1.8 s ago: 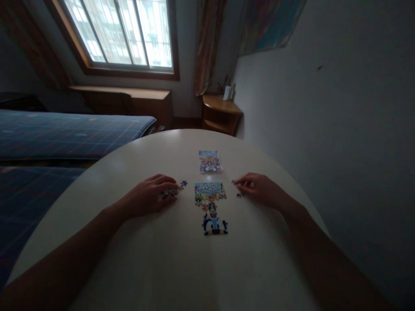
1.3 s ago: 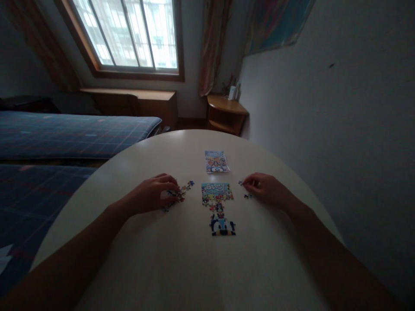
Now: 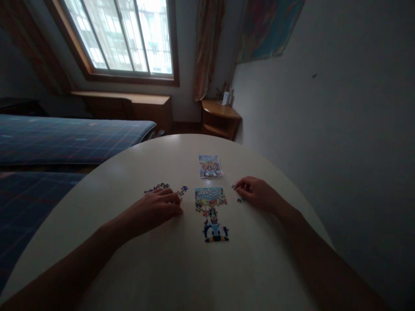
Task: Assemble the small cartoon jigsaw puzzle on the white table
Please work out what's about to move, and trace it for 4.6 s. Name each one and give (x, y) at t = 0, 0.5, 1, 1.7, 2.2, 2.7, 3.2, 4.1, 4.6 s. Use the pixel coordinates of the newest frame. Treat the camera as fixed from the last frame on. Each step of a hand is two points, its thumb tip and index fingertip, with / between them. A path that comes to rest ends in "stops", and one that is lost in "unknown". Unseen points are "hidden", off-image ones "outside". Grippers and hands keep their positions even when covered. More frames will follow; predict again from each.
multicolored jigsaw edge piece: hidden (179, 214) (191, 216) (200, 210) stops
left hand: (178, 211)/(180, 216) (179, 212)/(176, 216) (189, 214)/(189, 217) (198, 212)/(199, 214) (200, 213)/(200, 214) (198, 213)/(200, 215) (191, 213)/(192, 214) (169, 192)/(173, 187) (179, 199)/(186, 187)
right hand: (239, 189)/(237, 190) (239, 189)/(236, 189) (238, 190)/(236, 189) (209, 218)/(205, 214) (209, 218)/(205, 215) (210, 217)/(205, 215) (208, 217)/(203, 216) (221, 199)/(218, 197) (232, 190)/(227, 186)

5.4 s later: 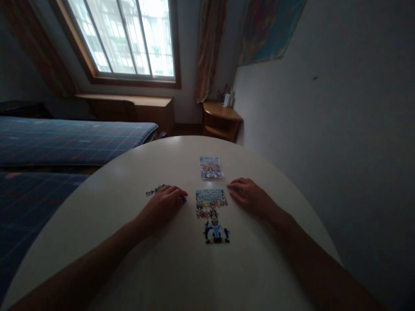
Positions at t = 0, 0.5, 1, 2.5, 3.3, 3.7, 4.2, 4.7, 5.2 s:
blue jigsaw piece: (184, 200) (184, 199) (185, 199) (200, 209) (201, 216) (202, 216) (203, 218) (203, 218) (201, 226)
left hand: (181, 199)/(187, 197) (183, 201)/(189, 203) (181, 197)/(186, 196) (199, 210)/(202, 207) (201, 222)/(202, 212) (199, 220)/(202, 215) (199, 219)/(201, 219) (198, 220)/(197, 220) (198, 231)/(199, 224)
right hand: (232, 192)/(227, 188) (232, 193)/(227, 188) (232, 193)/(227, 188) (203, 217)/(202, 209) (205, 222)/(200, 217) (205, 228)/(207, 218) (204, 230)/(209, 219) (206, 224)/(205, 216) (205, 227)/(199, 223)

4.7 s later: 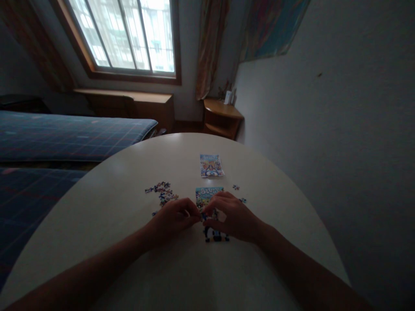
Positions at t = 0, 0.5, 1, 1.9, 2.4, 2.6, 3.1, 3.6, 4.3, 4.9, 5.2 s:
blue jigsaw piece: (202, 216) (200, 225) (200, 234) (201, 242) (202, 239) (203, 239) (203, 239) (198, 241) (201, 245) stops
left hand: (197, 218)/(196, 218) (197, 229)/(198, 222) (199, 237)/(199, 233) (197, 247)/(197, 241) (195, 240)/(198, 240) (197, 242)/(199, 242) (196, 243)/(197, 244) (191, 245)/(193, 243) (195, 247)/(196, 245) (189, 236)/(190, 234) (168, 202)/(166, 202)
right hand: (205, 222)/(205, 214) (205, 225)/(198, 221) (206, 237)/(200, 238) (213, 232)/(208, 234) (213, 231)/(209, 235) (213, 233)/(208, 235) (214, 233)/(208, 235) (212, 233)/(208, 235) (213, 233)/(209, 235) (213, 233)/(210, 235) (213, 227)/(211, 228)

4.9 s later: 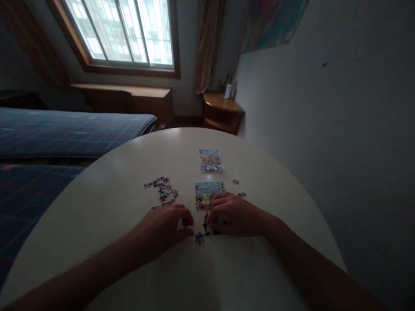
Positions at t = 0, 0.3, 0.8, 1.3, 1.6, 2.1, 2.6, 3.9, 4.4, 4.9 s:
multicolored jigsaw piece: (175, 193) (175, 193) (175, 194) (177, 197) (179, 198) (199, 202) (201, 205) (218, 197) stops
left hand: (189, 230)/(190, 228) (167, 196)/(166, 197) (174, 195)/(176, 191) (177, 195)/(175, 195) (178, 197)/(177, 195) (196, 205)/(196, 206) (198, 209)/(199, 207) (203, 237)/(216, 216) stops
right hand: (213, 226)/(209, 228) (213, 220)/(211, 221) (214, 213)/(213, 215) (214, 214)/(211, 215) (213, 214)/(210, 216) (205, 217)/(202, 201) (205, 212)/(205, 208) (221, 204)/(218, 201) (218, 203)/(214, 204) (219, 202)/(216, 205)

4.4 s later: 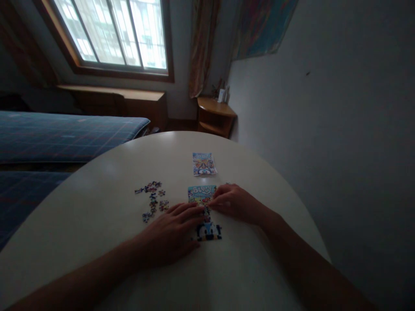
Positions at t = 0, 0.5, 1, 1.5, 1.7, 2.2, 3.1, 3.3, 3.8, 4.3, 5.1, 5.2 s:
left hand: (196, 243)/(209, 221) (196, 242)/(210, 221) (196, 243)/(210, 220) (197, 243)/(210, 220) (197, 243)/(211, 220) (196, 242)/(210, 221) (195, 241)/(209, 220) (194, 239)/(209, 220) (192, 236)/(208, 220) (193, 237)/(209, 221) (186, 218)/(195, 206) (182, 212)/(188, 202)
right hand: (212, 207)/(208, 208) (213, 207)/(209, 209) (215, 208)/(211, 210) (216, 208)/(214, 207) (216, 208)/(215, 206) (216, 207)/(215, 204) (233, 186)/(229, 186) (240, 186)/(238, 187) (236, 199)/(237, 198) (238, 187)/(236, 188) (232, 186)/(230, 182) (230, 186)/(228, 181)

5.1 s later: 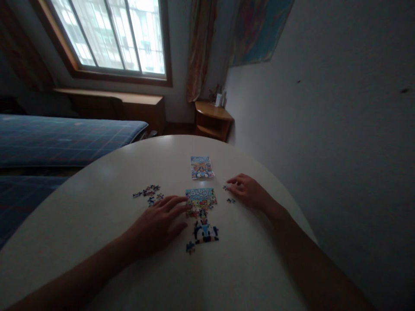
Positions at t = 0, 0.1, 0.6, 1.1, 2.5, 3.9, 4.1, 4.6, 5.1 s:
dark blue and white jigsaw piece: (231, 200) (231, 200) (231, 200) (229, 201) (220, 210) (207, 217) (208, 217) (212, 218) (212, 218)
left hand: (183, 222)/(192, 209) (180, 215)/(186, 206) (189, 241)/(205, 223) (189, 240)/(205, 224) (189, 239)/(206, 224) (189, 239)/(206, 224) (190, 240)/(207, 223) (193, 239)/(206, 223) (201, 247)/(210, 220)
right hand: (229, 188)/(227, 185) (227, 189)/(225, 184) (228, 191)/(227, 188) (233, 203)/(232, 200) (224, 212)/(223, 212) (211, 217)/(211, 220) (210, 217)/(210, 219) (225, 196)/(223, 197) (228, 192)/(226, 190)

